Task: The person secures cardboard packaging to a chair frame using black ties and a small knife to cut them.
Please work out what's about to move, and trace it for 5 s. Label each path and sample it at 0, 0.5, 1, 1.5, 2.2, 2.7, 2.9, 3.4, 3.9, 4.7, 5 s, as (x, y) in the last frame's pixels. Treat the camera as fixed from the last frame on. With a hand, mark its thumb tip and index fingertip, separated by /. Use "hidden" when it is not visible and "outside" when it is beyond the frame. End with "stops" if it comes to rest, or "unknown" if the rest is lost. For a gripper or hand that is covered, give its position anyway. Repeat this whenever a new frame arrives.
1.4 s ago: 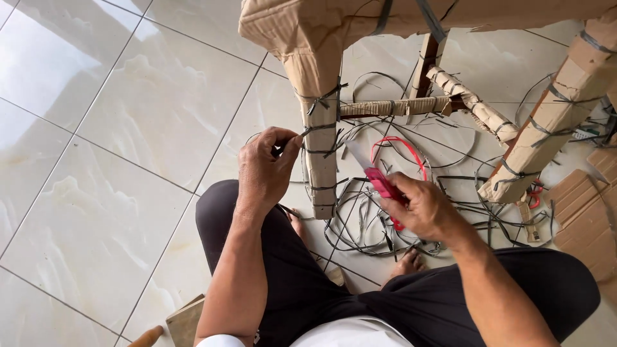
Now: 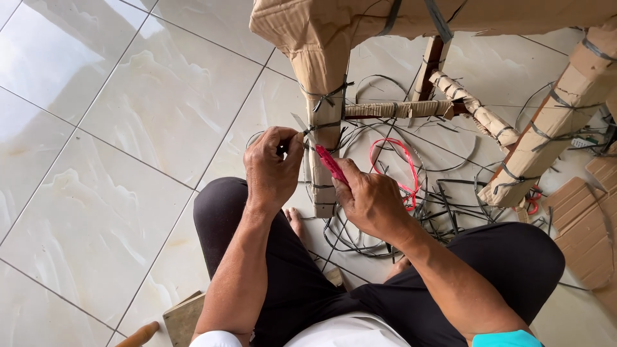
cardboard-wrapped wooden chair: (439, 60) (439, 60) (439, 60) (439, 60) (439, 60) (447, 34) (446, 35) (425, 34) (438, 61) (453, 97) (461, 96)
pink utility knife with red cord: (328, 161) (346, 162) (469, 134) outside (591, 251) (566, 272) stops
black plastic tie strip: (285, 145) (266, 134) (277, 134) (287, 160) (292, 162) (312, 185) (310, 189) (314, 186) (300, 199) (260, 179) (259, 175)
left hand: (297, 137)/(298, 142) (243, 117)/(227, 110) (248, 114)/(245, 101) (253, 119)/(278, 108) (261, 114)/(263, 107) (274, 136)/(280, 114) (281, 141)/(298, 136) (281, 147)/(299, 139) (267, 158)/(283, 157) (245, 105)/(252, 113) (250, 98)/(256, 107)
right hand: (335, 181)/(331, 166) (340, 184)/(338, 175) (431, 151)/(425, 147) (576, 164)/(566, 154) (514, 237)/(512, 235) (512, 234)/(518, 237) (577, 152)/(559, 154) outside/(589, 24) (609, 139)/(574, 118) (580, 231)/(553, 180) (575, 247)/(561, 192)

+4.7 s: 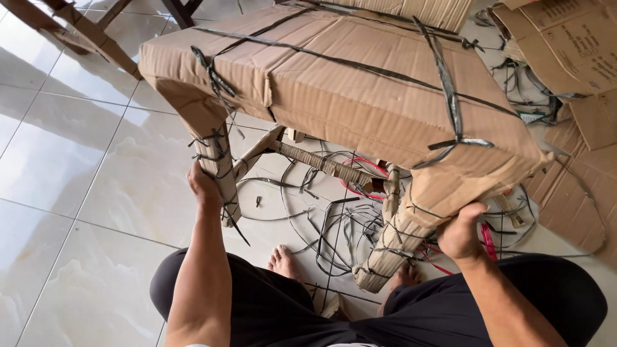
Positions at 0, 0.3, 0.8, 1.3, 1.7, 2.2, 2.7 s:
cardboard-wrapped wooden chair: (337, 120) (342, 119) (363, 119) (360, 109) (363, 99) stops
black plastic tie strip: (232, 222) (229, 219) (230, 208) (229, 203) (228, 202) (198, 148) (205, 150)
left hand: (204, 163)/(213, 168) (206, 157)/(215, 162) (214, 132)/(225, 146) (212, 126)/(224, 141) (219, 119)/(227, 123) (206, 145)/(219, 155) (209, 148)/(221, 154)
right hand: (481, 204)/(463, 164) (480, 220)/(472, 172) (504, 215)/(488, 162) (492, 182)/(501, 135) (492, 148)/(487, 108) (496, 180)/(423, 157) (511, 164)/(430, 164)

